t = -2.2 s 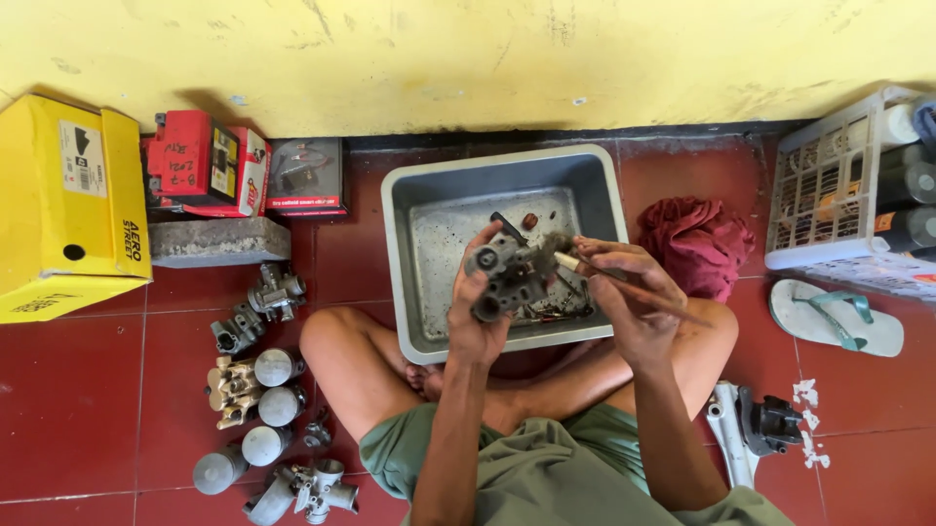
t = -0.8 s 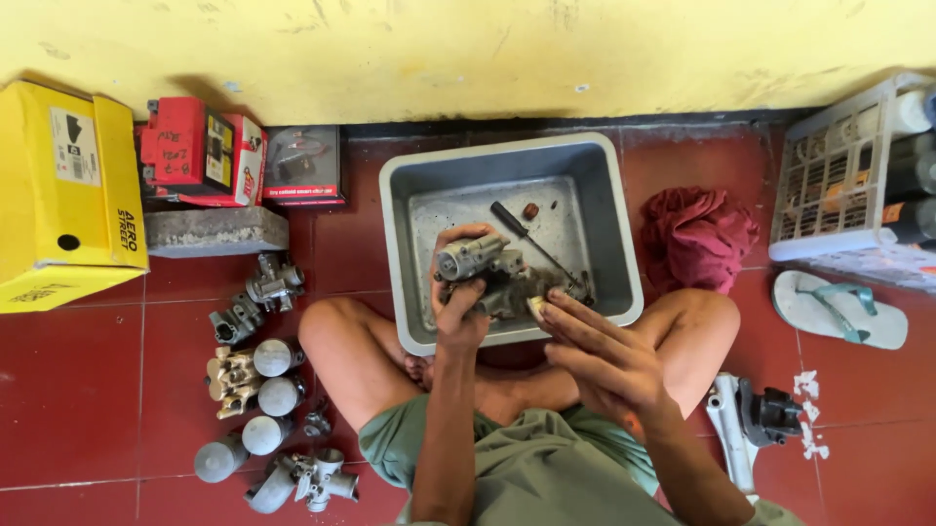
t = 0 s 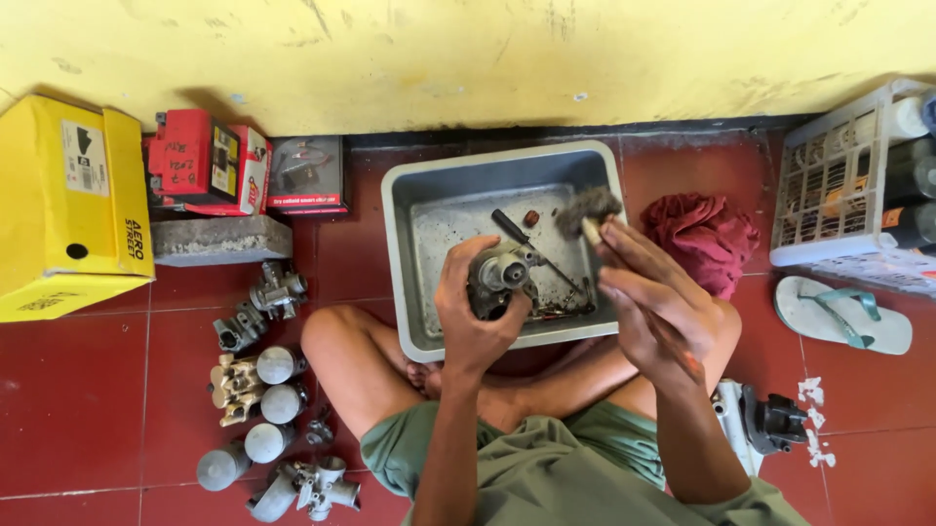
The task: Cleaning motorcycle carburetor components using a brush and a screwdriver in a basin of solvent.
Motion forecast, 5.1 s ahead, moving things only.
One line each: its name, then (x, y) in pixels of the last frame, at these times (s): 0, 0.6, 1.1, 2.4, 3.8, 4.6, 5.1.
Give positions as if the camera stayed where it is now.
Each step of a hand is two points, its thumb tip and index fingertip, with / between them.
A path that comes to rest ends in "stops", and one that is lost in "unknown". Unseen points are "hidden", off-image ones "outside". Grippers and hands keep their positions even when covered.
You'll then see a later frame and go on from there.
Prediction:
grey metal carburetor body: (500, 278) (511, 303) (513, 282) (511, 280) (482, 302) (488, 276) (510, 268)
wooden-handled paintbrush: (626, 273) (594, 323) (595, 272) (583, 279) (594, 331) (617, 321) (611, 319)
left hand: (514, 284)/(496, 237) (499, 299)/(512, 258) (532, 283)/(522, 247) (484, 259)/(505, 237) (459, 263)/(516, 225) (445, 265)/(514, 240) (478, 258)/(508, 223)
right hand: (607, 286)/(597, 275) (573, 340)/(575, 334) (579, 278)/(578, 275) (564, 283)/(570, 285) (565, 329)/(575, 326) (595, 328)/(606, 322) (596, 322)/(602, 311)

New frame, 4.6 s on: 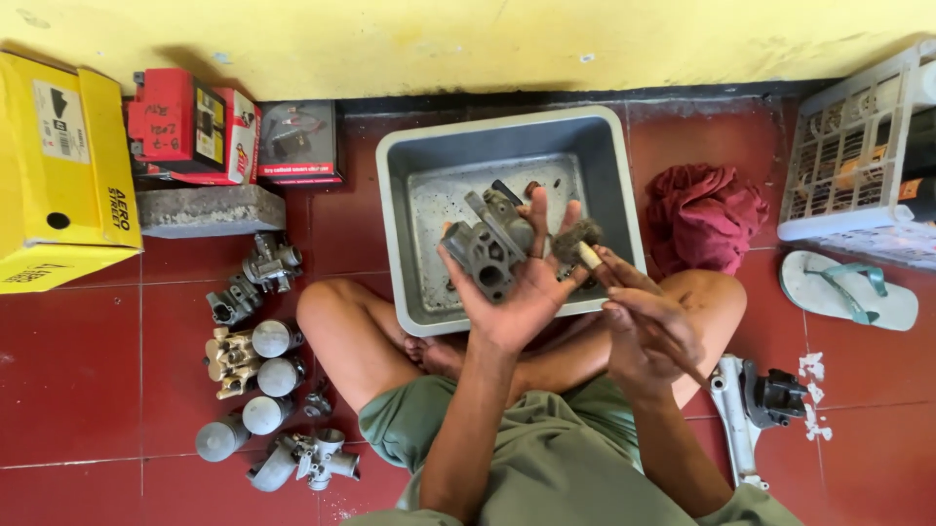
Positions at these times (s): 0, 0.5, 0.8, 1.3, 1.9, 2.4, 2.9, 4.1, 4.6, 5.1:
grey metal carburetor body: (487, 245) (510, 236) (505, 227) (506, 229) (500, 238) (493, 227) (494, 232) (501, 288) (517, 268) (516, 249)
wooden-handled paintbrush: (622, 292) (615, 289) (643, 278) (603, 282) (623, 296) (615, 287) (575, 271) (629, 267) (594, 275) (627, 261)
left hand: (441, 234)/(515, 207) (476, 225)/(509, 189) (493, 232)/(463, 207) (472, 251)/(449, 214) (481, 247)/(485, 183) (476, 231)/(454, 210) (486, 228)/(461, 212) (456, 288)/(500, 249) (474, 244)/(514, 220) (481, 233)/(527, 215)
right hand: (599, 299)/(610, 293) (600, 293)/(606, 282) (613, 292)/(617, 282) (598, 307)/(582, 295) (598, 301)/(606, 290) (627, 330)/(597, 305) (614, 326)/(568, 270) (648, 296)/(630, 264) (664, 288)/(600, 254) (651, 240)/(644, 248)

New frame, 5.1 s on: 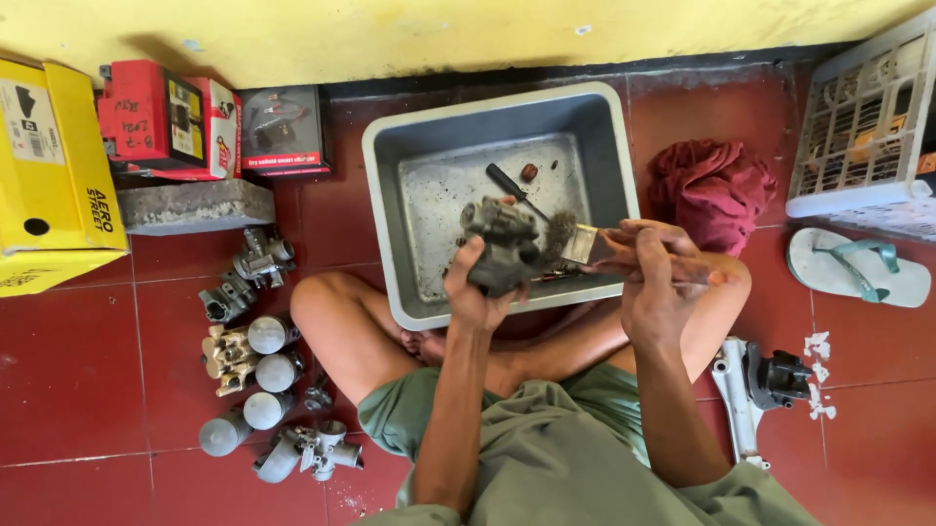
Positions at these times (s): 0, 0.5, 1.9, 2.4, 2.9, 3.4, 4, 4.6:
grey metal carburetor body: (505, 245) (506, 268) (511, 264) (510, 261) (495, 279) (479, 263) (472, 251) (472, 238)
wooden-handled paintbrush: (622, 254) (602, 294) (599, 264) (598, 266) (615, 273) (617, 287) (565, 295) (560, 296)
left hand: (467, 230)/(516, 209) (497, 271)/(530, 231) (504, 274)/(526, 218) (493, 298)/(517, 220) (455, 323)/(503, 237) (409, 249)/(495, 221) (444, 220)/(485, 193) (442, 215)/(479, 185)
right hand: (647, 231)/(640, 240) (606, 300)/(594, 300) (628, 262)/(614, 265) (630, 262)/(623, 261) (662, 299)/(658, 294) (660, 288)/(667, 287) (570, 319)/(565, 294) (564, 302)/(552, 296)

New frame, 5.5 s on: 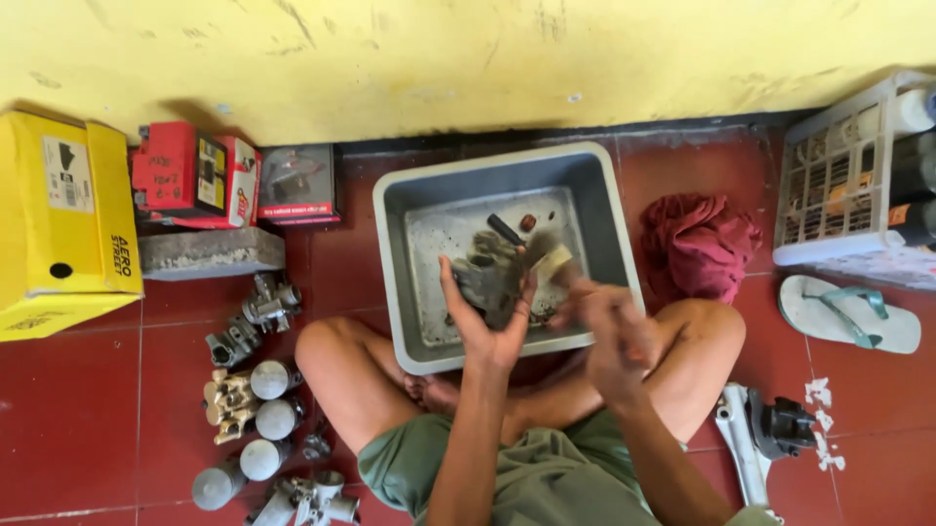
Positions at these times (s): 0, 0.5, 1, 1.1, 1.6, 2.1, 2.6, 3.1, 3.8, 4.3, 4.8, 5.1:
grey metal carburetor body: (490, 275) (493, 266) (481, 259) (479, 266) (497, 268) (499, 291) (504, 315) (501, 306) (499, 275) (488, 260) (497, 264) (496, 265)
wooden-handled paintbrush: (576, 289) (592, 330) (563, 313) (584, 311) (577, 293) (592, 297) (575, 343) (572, 328) (610, 284) (573, 290) (564, 312) (565, 310)
left hand: (443, 256)/(491, 250) (461, 265)/(459, 235) (493, 285)/(447, 232) (524, 309)/(437, 228) (528, 281)/(480, 229) (541, 321)/(499, 242) (522, 366)/(522, 281) (521, 355)/(521, 271) (463, 264)/(508, 238) (455, 260)/(454, 226) (467, 268)/(457, 234) (462, 268)/(455, 232)
right hand: (591, 298)/(578, 296) (589, 337)/(579, 330) (556, 329)/(548, 316) (598, 308)/(568, 330) (580, 320)/(580, 322) (608, 292)/(593, 296) (573, 352)/(572, 358) (568, 346)/(563, 353) (636, 295)/(615, 292) (582, 330)/(564, 309) (562, 322)/(550, 313) (566, 326)/(562, 329)

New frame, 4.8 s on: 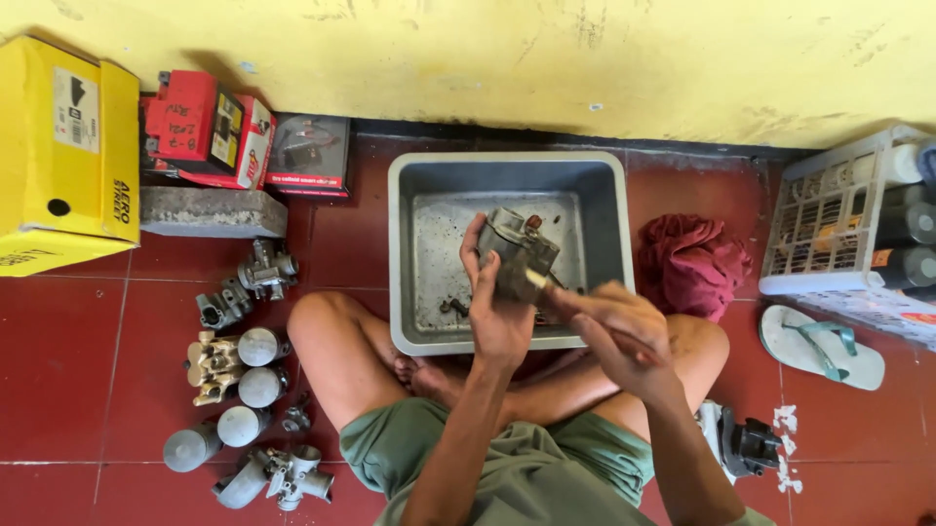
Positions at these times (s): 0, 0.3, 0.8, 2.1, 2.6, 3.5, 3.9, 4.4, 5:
grey metal carburetor body: (515, 254) (514, 255) (513, 254) (520, 256) (505, 259) (515, 273) (505, 278) (516, 279) (509, 276)
wooden-handled paintbrush: (578, 307) (576, 306) (553, 325) (601, 323) (620, 322) (618, 303) (589, 322) (594, 325) (555, 320)
left hand: (487, 253)/(478, 220) (483, 252)/(477, 218) (480, 250)/(473, 219) (476, 244)/(493, 212) (465, 245)/(500, 224) (474, 253)/(527, 235) (393, 269)/(481, 210) (482, 275)/(486, 221) (462, 225)/(487, 257)
right hand: (574, 316)/(564, 306) (575, 322)/(571, 325) (553, 346)/(544, 324) (609, 336)/(600, 336) (672, 399)/(649, 351) (656, 325)/(633, 306) (609, 335)/(593, 328) (605, 336)/(584, 313) (551, 334)/(535, 319)

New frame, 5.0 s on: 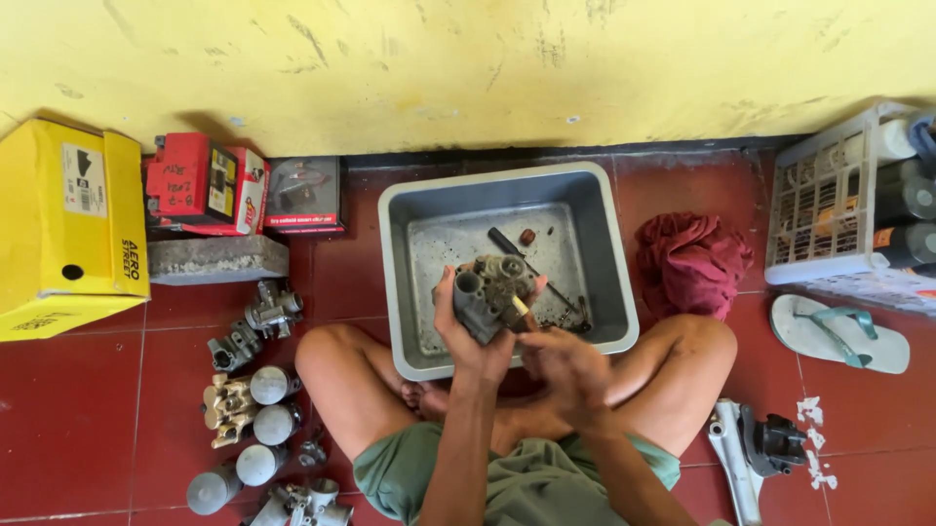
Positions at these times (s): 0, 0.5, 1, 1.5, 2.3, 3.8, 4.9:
grey metal carburetor body: (490, 295) (489, 297) (500, 304) (502, 318) (480, 331) (488, 323) (482, 292)
wooden-handled paintbrush: (541, 333) (546, 334) (578, 326) (624, 353) (605, 332) (600, 320) (569, 326)
left hand: (440, 250)/(467, 279) (449, 270)/(472, 268) (464, 282)/(492, 265) (474, 301)/(513, 287) (471, 345)/(500, 272) (451, 287)/(490, 267) (444, 279)/(490, 246)
right hand: (539, 347)/(521, 334) (543, 347)/(525, 343) (569, 335)/(558, 312) (709, 416)/(655, 387) (611, 353)/(606, 357) (620, 328)/(612, 343) (591, 330)/(571, 323)

